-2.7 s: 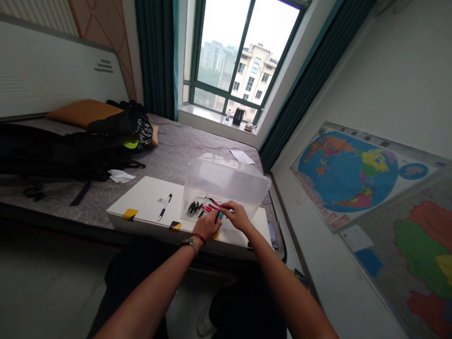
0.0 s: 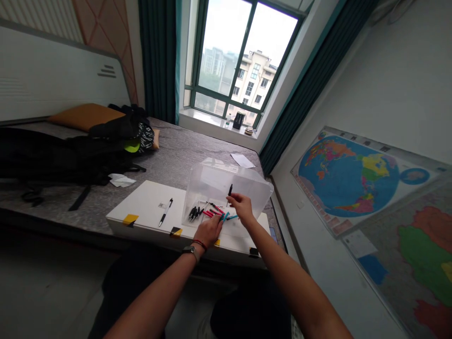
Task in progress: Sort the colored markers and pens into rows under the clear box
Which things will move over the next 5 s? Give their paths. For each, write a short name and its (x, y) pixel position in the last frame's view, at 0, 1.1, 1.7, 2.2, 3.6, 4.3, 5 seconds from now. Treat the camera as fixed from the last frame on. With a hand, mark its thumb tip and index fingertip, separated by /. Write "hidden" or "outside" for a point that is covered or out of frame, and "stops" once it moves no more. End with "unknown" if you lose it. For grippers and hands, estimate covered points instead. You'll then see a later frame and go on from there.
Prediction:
black pen: (230, 194) (225, 210) (226, 212) (226, 212) hidden hidden hidden
right hand: (228, 197)/(228, 195) (224, 213)/(223, 210) (228, 209)/(225, 204) (225, 209)/(228, 205) (236, 213)/(236, 211) (236, 217)/(232, 215) (235, 218)/(232, 216)

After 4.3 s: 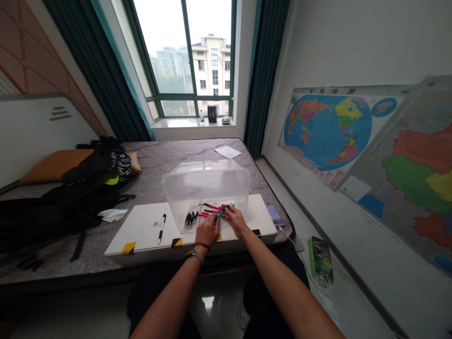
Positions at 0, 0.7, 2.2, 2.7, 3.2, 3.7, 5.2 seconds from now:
blue pen with black tip: (220, 215) (220, 214) (203, 216) (204, 218) (203, 216) (205, 218) (203, 215)
left hand: (218, 219)/(218, 216) (219, 219)/(218, 218) (208, 216)/(207, 213) (208, 216)/(208, 215) (206, 215)/(206, 215) (210, 217)/(210, 215) (211, 216)/(209, 213)
right hand: (225, 208)/(223, 207) (225, 209)/(223, 208) (224, 209)/(225, 213) (223, 198)/(223, 196) (220, 208)/(220, 205) (219, 200)/(218, 201) (222, 214)/(221, 211)

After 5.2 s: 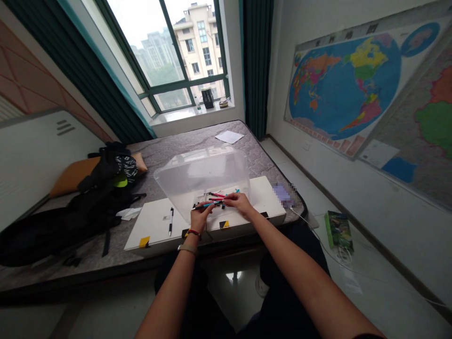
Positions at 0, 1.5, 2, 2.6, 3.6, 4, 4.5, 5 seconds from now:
blue pen with black tip: (206, 205) (207, 206) (207, 207) (206, 206) (168, 225) (179, 227) (151, 227) (169, 218)
left hand: (214, 206)/(212, 203) (215, 206)/(213, 203) (215, 207)/(213, 204) (214, 207)/(212, 204) (163, 237)/(166, 224) (170, 241)/(167, 239) (153, 228)/(152, 224) (168, 230)/(173, 226)
right hand: (224, 202)/(224, 199) (222, 197)/(224, 205) (221, 201)/(224, 204) (220, 203)/(224, 207) (221, 214)/(223, 214) (221, 210)/(223, 212) stops

